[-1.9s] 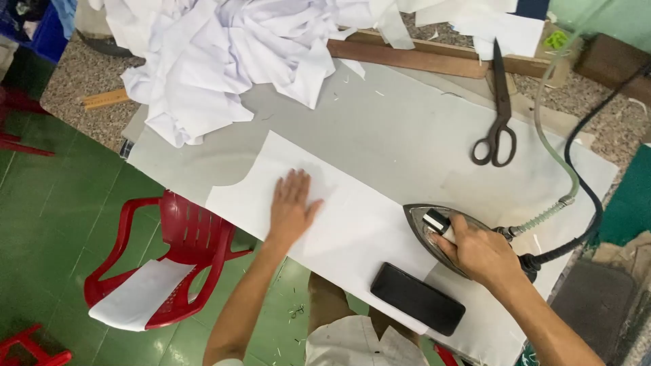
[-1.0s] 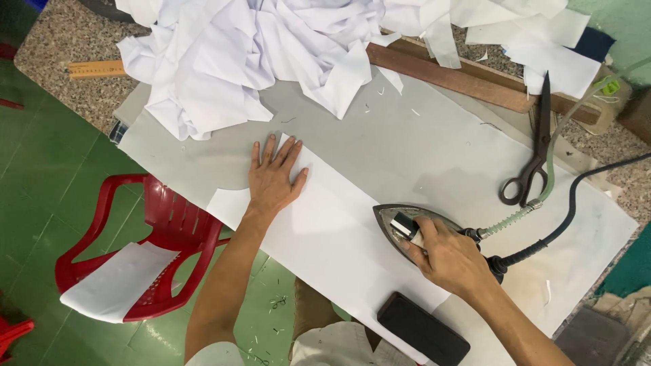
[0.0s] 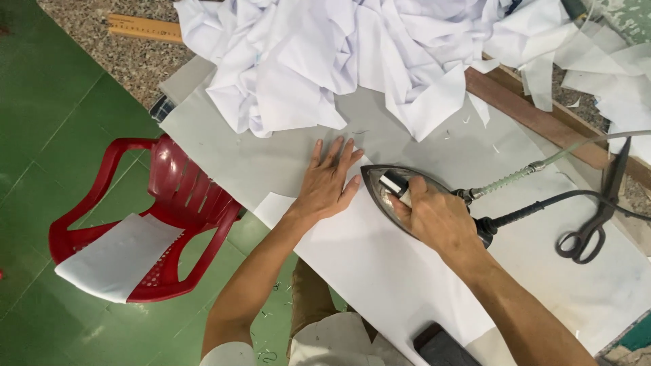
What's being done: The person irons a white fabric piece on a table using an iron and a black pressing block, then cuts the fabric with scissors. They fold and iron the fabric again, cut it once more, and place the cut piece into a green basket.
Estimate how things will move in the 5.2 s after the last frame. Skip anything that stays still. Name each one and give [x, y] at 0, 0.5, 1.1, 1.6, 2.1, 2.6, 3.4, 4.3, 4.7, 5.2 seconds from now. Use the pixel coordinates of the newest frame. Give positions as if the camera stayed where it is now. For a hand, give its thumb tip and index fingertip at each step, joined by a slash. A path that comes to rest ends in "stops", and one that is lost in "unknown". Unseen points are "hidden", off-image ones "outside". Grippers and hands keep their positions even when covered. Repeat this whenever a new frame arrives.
steam iron: [420, 204] [421, 218] [394, 272] [363, 207] [346, 181] [359, 185] [478, 318] [486, 348] [506, 342] [515, 348]
black pressing block: [446, 348] [463, 365] [416, 323] [364, 265] [327, 242] [323, 243] [366, 174] [398, 228] [427, 277] [406, 261]
left hand: [359, 179]/[358, 147] outside [422, 365]/[431, 330] [365, 293]/[367, 262] [328, 263]/[330, 236] [324, 269]/[328, 245] [374, 204]/[387, 180] [395, 257]/[418, 241] [430, 308]/[455, 297] [412, 290]/[432, 275]
right hand: [393, 202]/[418, 191] [397, 192]/[421, 191] [354, 284]/[375, 267] [329, 216]/[347, 198] [313, 180]/[333, 166] [333, 159]/[357, 160] [480, 290]/[485, 304] [504, 325]/[504, 342] [519, 319]/[523, 337] [524, 324]/[531, 332]

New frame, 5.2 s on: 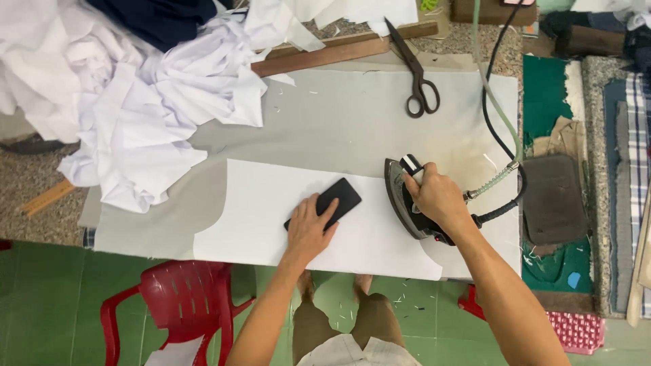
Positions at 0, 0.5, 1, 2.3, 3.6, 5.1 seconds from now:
steam iron: [421, 199] [319, 249] [237, 248] [516, 216] hidden hidden
black pressing block: [324, 208] [170, 224] [167, 220] [398, 196] [326, 124] [326, 124]
large black scissors: [416, 71] [416, 71] [416, 71] [416, 71] [408, 65] [476, 190]
left hand: [337, 223]/[338, 200] [185, 230]/[167, 216] [173, 225]/[168, 213] [411, 211]/[400, 190] [427, 199]/[393, 189] [425, 194]/[424, 191]
right hand: [404, 178]/[426, 180] [299, 266]/[311, 248] [216, 261]/[230, 243] [496, 200]/[508, 202] [416, 108]/[417, 76] [505, 199]/[498, 207]

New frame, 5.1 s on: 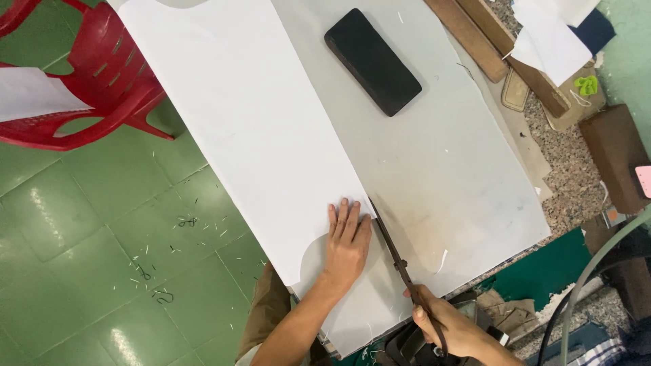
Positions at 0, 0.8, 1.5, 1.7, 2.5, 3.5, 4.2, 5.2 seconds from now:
large black scissors: [403, 269] [396, 251] [388, 235] [382, 226] [372, 210] [360, 182] [354, 176] [348, 155]
right hand: [411, 303]/[399, 300] [407, 290]/[399, 286] [400, 275]/[391, 270] [391, 266]/[387, 265] [377, 250]/[381, 248] [364, 212]/[381, 221] [361, 201]/[372, 225] [352, 184]/[365, 202]

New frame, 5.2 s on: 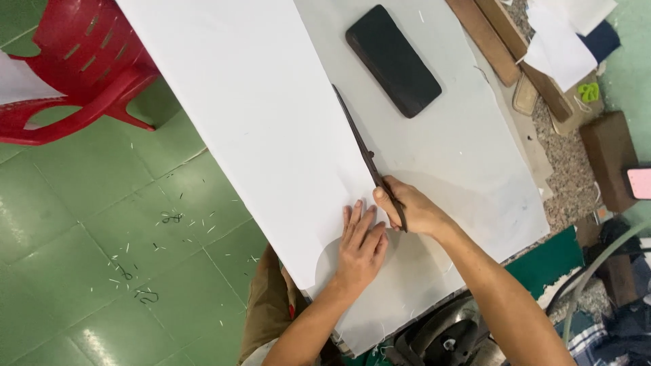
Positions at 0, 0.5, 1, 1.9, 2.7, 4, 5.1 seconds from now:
white fabric piece: [262, 127] [262, 127] [262, 127] [262, 127] [290, 143] [367, 108] [336, 131]
large black scissors: [368, 158] [420, 194] [387, 165] [481, 190] [479, 202] stops
left hand: [381, 230]/[384, 226] [377, 226]/[375, 218] [315, 107]/[306, 92] [293, 45]/[292, 27] [293, 37]/[319, 14] [211, 43]/[194, 0] [143, 48]/[139, 11]
right hand: [370, 187]/[379, 204] [423, 227]/[424, 233] [395, 200]/[392, 200] [447, 210]/[474, 212] [366, 234]/[393, 235] [368, 251]/[399, 258] [328, 316]/[360, 318]

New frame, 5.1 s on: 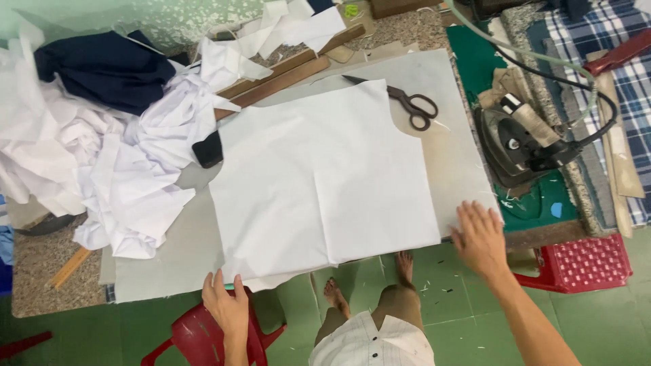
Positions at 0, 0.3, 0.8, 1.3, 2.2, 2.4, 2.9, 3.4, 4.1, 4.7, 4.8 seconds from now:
white fabric piece: [320, 183] [327, 177] [329, 171] [329, 171] [306, 179] [305, 178] [316, 179] [322, 181] [313, 185] [308, 180] [308, 180]
blue tailor's chalk: [556, 209] [556, 209] [555, 208] [534, 209] [331, 135] [293, 121] [390, 139] [540, 203] stops
left hand: [238, 278]/[220, 271] [360, 235]/[336, 212] [375, 211]/[353, 191] [342, 185]/[323, 163] [326, 202]/[306, 180] [324, 200]/[306, 179] [327, 203]/[307, 182] [323, 206]/[307, 182] [263, 176]/[243, 163] [390, 199]/[368, 175] [432, 202]/[410, 177]
right hand: [451, 230]/[460, 207] [553, 198]/[557, 193] [547, 209]/[563, 205] [533, 207]/[541, 209] [330, 98]/[324, 101] [308, 119]/[295, 120] [394, 143]/[393, 138] [544, 204]/[547, 207] [357, 160]/[364, 139] [524, 167]/[548, 134] [534, 161]/[547, 133]

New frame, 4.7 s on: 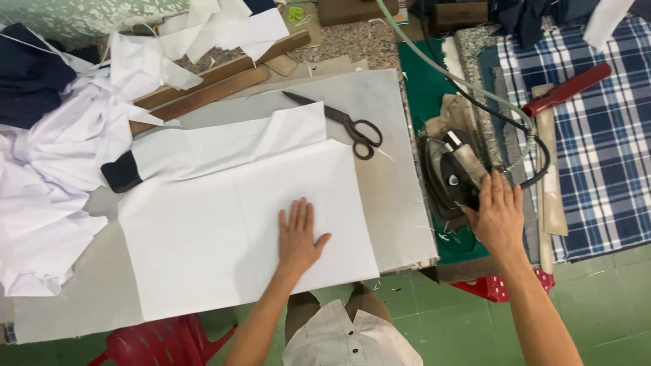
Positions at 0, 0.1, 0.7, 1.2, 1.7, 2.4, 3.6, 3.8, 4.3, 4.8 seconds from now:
steam iron: [459, 173] [459, 173] [441, 197] [227, 276] [136, 251] [247, 226] [288, 239] [340, 229] [394, 166] [394, 169]
left hand: [332, 232]/[311, 203] [373, 239]/[354, 209] [296, 251]/[268, 230] [145, 284]/[114, 277] [131, 298]/[97, 293] [193, 241]/[167, 225] [191, 244]/[166, 228] [193, 244]/[167, 228] [206, 266]/[169, 258] [206, 263]/[175, 253]
right hand: [464, 206]/[488, 176] [473, 202]/[487, 176] [425, 193]/[441, 170] [188, 305]/[196, 281] [85, 265]/[106, 245] [208, 236]/[225, 219] [256, 228]/[280, 226] [316, 214]/[340, 215] [376, 140]/[401, 146] [401, 201]/[407, 165]

